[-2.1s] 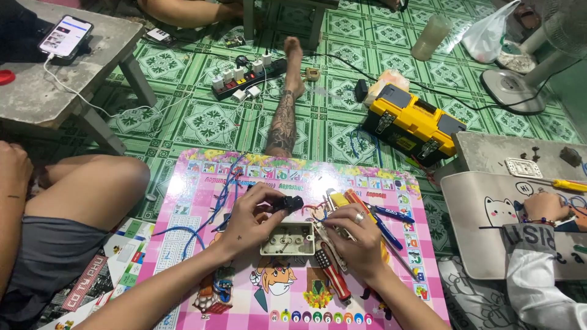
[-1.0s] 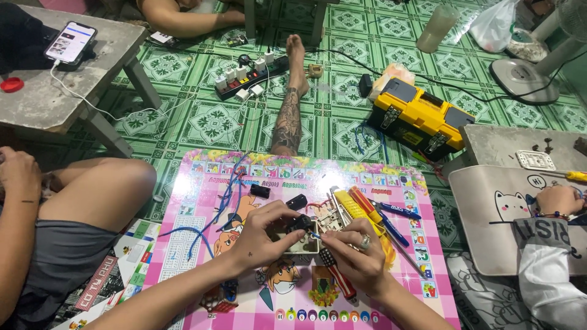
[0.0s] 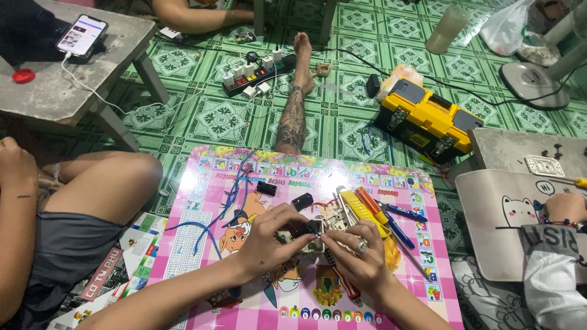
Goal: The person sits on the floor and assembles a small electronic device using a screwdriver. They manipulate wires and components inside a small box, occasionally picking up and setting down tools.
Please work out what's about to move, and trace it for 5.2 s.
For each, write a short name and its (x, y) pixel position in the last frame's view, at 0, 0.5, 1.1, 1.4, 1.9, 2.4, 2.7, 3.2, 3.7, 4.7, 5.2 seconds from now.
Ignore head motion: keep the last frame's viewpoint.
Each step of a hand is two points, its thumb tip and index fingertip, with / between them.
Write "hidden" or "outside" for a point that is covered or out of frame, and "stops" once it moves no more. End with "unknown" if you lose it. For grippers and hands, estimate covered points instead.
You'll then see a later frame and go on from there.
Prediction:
black switch module: (307, 229) (298, 222) (242, 161) (237, 161) (254, 175) (271, 179) (275, 182) (273, 181) (274, 185) (262, 182) (267, 184)
short blue wire: (318, 236) (317, 230) (255, 154) (249, 151) (270, 167) (288, 188) (293, 190) (291, 191) (291, 193) (285, 186) (289, 189)
left hand: (313, 236)/(309, 224) (307, 228)/(302, 218) (235, 155)/(242, 154) (232, 153)/(238, 159) (254, 166)/(257, 169) (276, 185)/(275, 178) (281, 188)/(277, 179) (280, 188)/(276, 180) (282, 189)/(278, 182) (274, 185)/(268, 180) (279, 187)/(273, 181)
right hand: (330, 246)/(325, 236) (324, 248)/(326, 242) (338, 233)/(329, 230) (340, 230)/(330, 227) (374, 212)/(359, 213) (369, 229)/(360, 232) (364, 227)/(359, 227) (358, 232)/(358, 237) (358, 239)/(352, 234) (320, 223)/(317, 214) (302, 234)/(299, 231)

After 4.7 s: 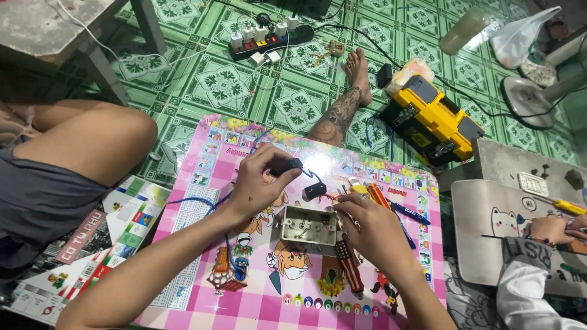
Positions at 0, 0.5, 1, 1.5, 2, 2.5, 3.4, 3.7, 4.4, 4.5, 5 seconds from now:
black switch module: (287, 166) (291, 169) (293, 171) (299, 174) (306, 178) (308, 178) (308, 182) (309, 180) (312, 182) (311, 181) (314, 187)
short blue wire: (311, 174) (313, 177) (314, 179) (321, 183) (325, 186) (327, 189) (326, 172) (326, 166) (319, 162) (317, 161) (317, 167)
left hand: (300, 171)/(293, 165) (303, 174)/(297, 166) (304, 175)/(299, 168) (309, 183)/(304, 173) (312, 187)/(309, 176) (313, 187)/(309, 174) (310, 185)/(306, 179) (302, 178)/(299, 175) (304, 180)/(300, 170) (305, 181)/(305, 165) (308, 181)/(312, 173)
right hand: (338, 216)/(335, 206) (314, 223)/(311, 220) (312, 225)/(310, 220) (309, 226)/(311, 224) (308, 225)/(311, 223) (311, 227)/(314, 224) (318, 228)/(318, 225) (313, 226)/(319, 228) (320, 226)/(320, 230) stops

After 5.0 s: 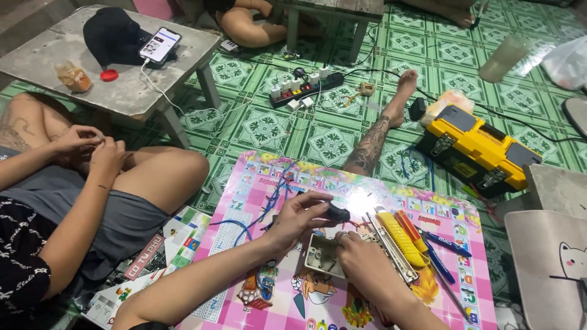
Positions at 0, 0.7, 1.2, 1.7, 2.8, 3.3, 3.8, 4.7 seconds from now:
black switch module: (334, 213) (331, 213) (333, 214) (346, 232) (360, 253) (358, 255) (355, 257) (349, 258)
left hand: (327, 206)/(332, 200) (332, 225)/(334, 200) (331, 220)/(338, 194) (341, 236)/(349, 220) (347, 251)/(357, 246) (344, 250)/(358, 249) (345, 250)/(359, 250) (350, 266)/(356, 251)
right hand: (348, 259)/(344, 259) (348, 265)/(348, 265) (334, 268)/(341, 263) (370, 259)/(367, 253) (372, 260)/(380, 254) (368, 259)/(377, 253) (364, 260)/(367, 257) (359, 263)/(361, 258)

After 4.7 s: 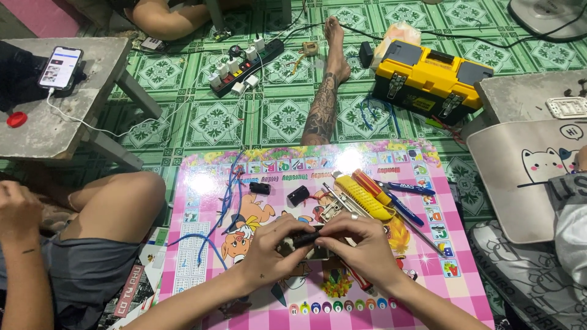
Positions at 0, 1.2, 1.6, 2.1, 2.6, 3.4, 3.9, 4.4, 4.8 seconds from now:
black switch module: (305, 239) (305, 237) (304, 237) (303, 237) (303, 235) (292, 221) (305, 233) stops
thin metal screwdriver: (346, 202) (346, 202) (346, 202) (346, 202) (346, 202) (346, 202) (361, 203) (343, 205) (381, 229)
left hand: (311, 245)/(312, 230) (305, 244)/(310, 230) (311, 244)/(309, 229) (314, 246)/(312, 232) (312, 245)/(311, 230) (304, 231)/(300, 218) (312, 243)/(313, 229) stops
right hand: (316, 242)/(316, 236) (315, 241)/(318, 237) (315, 241)/(315, 236) (317, 241)/(317, 236) (321, 241)/(320, 231) (355, 221)/(358, 219) (351, 217)/(350, 214) (342, 224)/(352, 192) (358, 233)/(355, 205)

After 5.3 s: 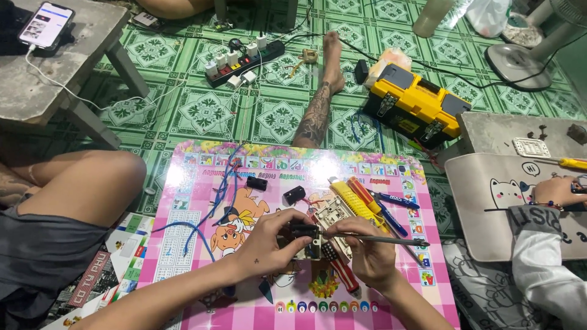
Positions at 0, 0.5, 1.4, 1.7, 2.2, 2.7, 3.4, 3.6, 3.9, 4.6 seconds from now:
thin metal screwdriver: (376, 238) (370, 243) (355, 242) (354, 233) (356, 231) (353, 233) (352, 235) (349, 236) (352, 232) (357, 234)
right hand: (349, 238)/(339, 228) (343, 242)/(330, 226) (322, 245)/(324, 227) (332, 236)/(325, 223) (326, 239)/(324, 226) (328, 239)/(323, 229) (326, 242)/(325, 234) (329, 239)/(324, 233) (333, 237)/(325, 231) (335, 236)/(329, 232)

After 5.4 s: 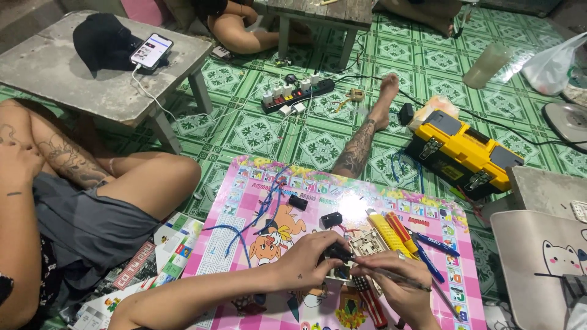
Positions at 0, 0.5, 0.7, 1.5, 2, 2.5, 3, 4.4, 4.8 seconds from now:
thin metal screwdriver: (392, 275) (392, 277) (392, 268) (396, 278) (395, 284) (397, 283) (393, 270) (393, 260) (385, 268)
right hand: (361, 272)/(360, 262) (361, 270)/(359, 258) (366, 266)/(362, 251) (364, 268)/(360, 260) (362, 266)/(358, 261) (365, 266)/(359, 262) (360, 268)/(364, 256) (373, 261)/(367, 252) (364, 268)/(368, 255)

